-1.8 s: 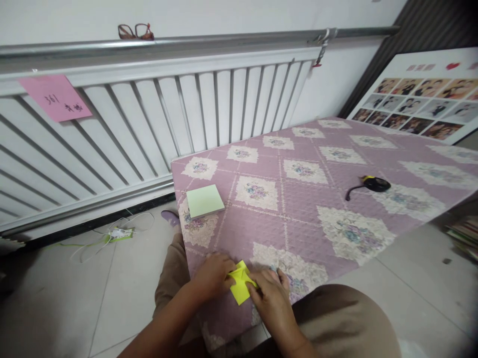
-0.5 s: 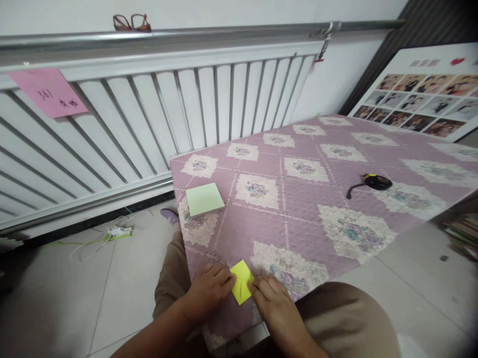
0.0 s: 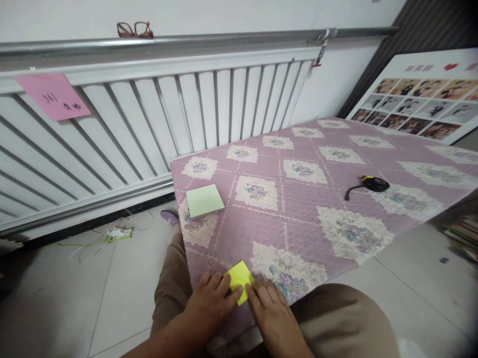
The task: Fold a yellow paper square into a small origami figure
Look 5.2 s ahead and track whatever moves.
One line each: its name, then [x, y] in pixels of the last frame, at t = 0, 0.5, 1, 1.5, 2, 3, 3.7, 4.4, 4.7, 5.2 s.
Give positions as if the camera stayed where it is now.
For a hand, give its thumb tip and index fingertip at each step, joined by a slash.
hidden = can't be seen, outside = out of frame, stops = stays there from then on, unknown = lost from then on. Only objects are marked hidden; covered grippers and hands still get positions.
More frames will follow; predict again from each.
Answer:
yellow origami paper: [240, 279] [239, 275] [241, 275] [242, 280] [240, 284] [242, 291] [238, 285] stops
left hand: [234, 302]/[242, 288] [234, 306]/[240, 289] [229, 306]/[238, 290] [236, 284]/[231, 276] [231, 282]/[231, 274] [231, 286]/[234, 285] [225, 293]/[227, 297] [224, 284]/[222, 290] [225, 285]/[222, 290] [230, 286]/[231, 284]
right hand: [259, 299]/[245, 287] [239, 300]/[235, 286] [244, 293]/[238, 289] [252, 281]/[248, 264] [252, 284]/[244, 263] [248, 287]/[244, 283] [249, 289]/[246, 291] [249, 278]/[252, 287] [248, 277]/[253, 286] [250, 277]/[252, 281]

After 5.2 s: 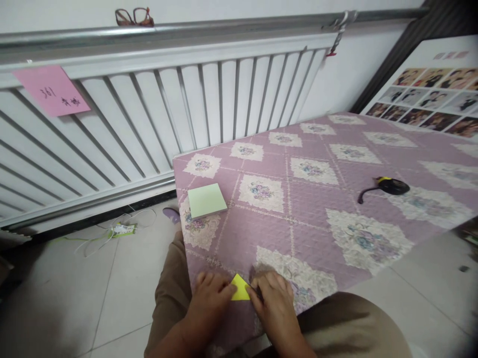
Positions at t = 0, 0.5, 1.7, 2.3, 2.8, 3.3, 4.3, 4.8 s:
yellow origami paper: [240, 288] [242, 287] [236, 289] [234, 277] [229, 280] [228, 316] [230, 303] [229, 295]
left hand: [230, 293]/[232, 291] [233, 308]/[236, 300] [226, 300]/[227, 293] [224, 277]/[229, 278] [229, 287]/[229, 286] [221, 311]/[226, 308] [230, 301]/[240, 290] [230, 310]/[241, 287]
right hand: [252, 284]/[255, 289] [245, 318]/[235, 300] [244, 298]/[236, 283] [245, 283]/[240, 287] [230, 291]/[233, 300] [228, 313]/[234, 312] [232, 308]/[228, 309] [231, 310]/[232, 313]

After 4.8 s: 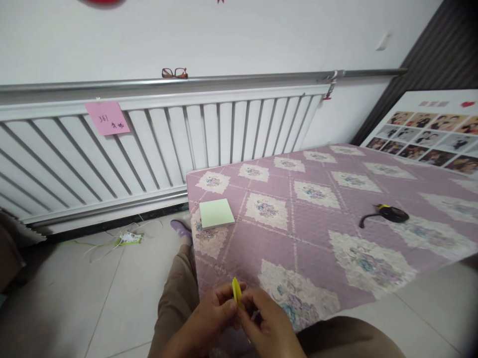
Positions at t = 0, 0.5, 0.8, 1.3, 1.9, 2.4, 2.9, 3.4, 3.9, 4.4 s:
yellow origami paper: [237, 293] [239, 308] [238, 309] [244, 310] [248, 302] [240, 293] [237, 293] [235, 299] [238, 315] [245, 315]
left hand: [238, 302]/[247, 289] [240, 300]/[251, 293] [244, 300]/[250, 294] [242, 296]/[244, 298] [242, 298]/[239, 295] [242, 297]/[238, 296] [243, 299]/[233, 294] [239, 291]/[232, 290] [240, 291]/[240, 285] [235, 326]/[257, 306]
right hand: [239, 307]/[239, 310] [238, 300]/[241, 308] [242, 300]/[241, 308] [246, 297]/[240, 300] [248, 295]/[249, 306] [244, 303]/[237, 303] [245, 305]/[236, 301] [240, 306]/[231, 306] [245, 314]/[235, 315] [256, 321]/[247, 325]

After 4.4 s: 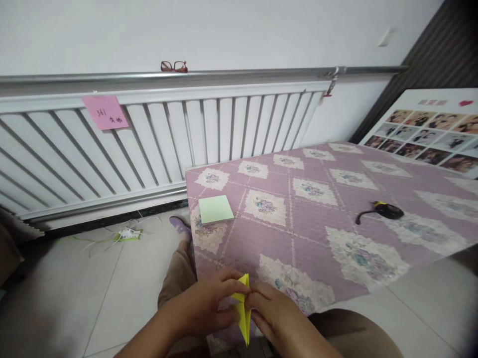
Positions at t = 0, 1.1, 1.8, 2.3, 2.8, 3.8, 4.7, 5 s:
yellow origami paper: [244, 306] [248, 300] [257, 284] [254, 281] [256, 280] [256, 275] [253, 278] [255, 280]
left hand: [235, 316]/[256, 297] [242, 307]/[243, 302] [249, 274]/[246, 276] [246, 270]/[242, 273] [255, 270]/[250, 273] [259, 275]/[255, 268] [253, 272]/[252, 271] [251, 278]/[252, 278]
right hand: [255, 312]/[246, 316] [253, 303]/[256, 310] [260, 287]/[252, 280] [261, 269]/[260, 277] [260, 265]/[260, 268] [258, 266]/[255, 271] [262, 261]/[265, 272] [264, 264]/[268, 274]

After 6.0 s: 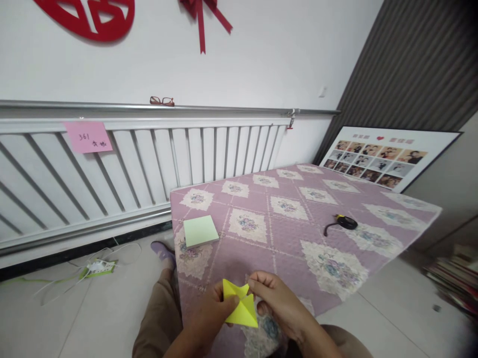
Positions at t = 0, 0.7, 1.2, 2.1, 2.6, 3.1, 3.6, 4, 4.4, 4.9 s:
yellow origami paper: [240, 303] [240, 305] [250, 308] [243, 315] [237, 300] [240, 302] [236, 299] [235, 300] [234, 299] [233, 296]
left hand: [242, 296]/[240, 296] [242, 296]/[240, 295] [248, 308]/[252, 305] [241, 311]/[236, 291] [233, 299]/[229, 295] [233, 295]/[232, 298] [227, 292]/[229, 285] [224, 293]/[227, 294] [225, 293]/[227, 296] [221, 291]/[224, 297]
right hand: [244, 279]/[248, 291] [248, 278]/[247, 288] [246, 284]/[249, 288] [230, 297]/[230, 300] [245, 296]/[240, 287] [239, 296]/[239, 301] [236, 293]/[236, 299] [235, 294]/[234, 295] [235, 294]/[234, 299] [235, 298]/[228, 294]

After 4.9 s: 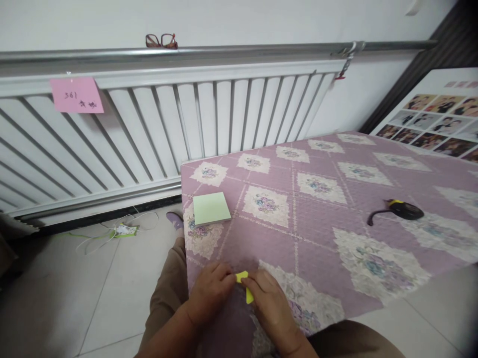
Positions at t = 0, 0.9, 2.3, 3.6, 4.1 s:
yellow origami paper: [245, 284] [243, 293] [243, 292] [247, 300] [254, 295]
left hand: [231, 278]/[235, 283] [232, 303]/[239, 292] [227, 306]/[234, 295] [237, 294]/[239, 291] [243, 280]/[244, 288]
right hand: [247, 287]/[239, 282] [248, 328]/[239, 292] [243, 320]/[238, 297] [254, 321]/[245, 296] [259, 288]/[260, 301]

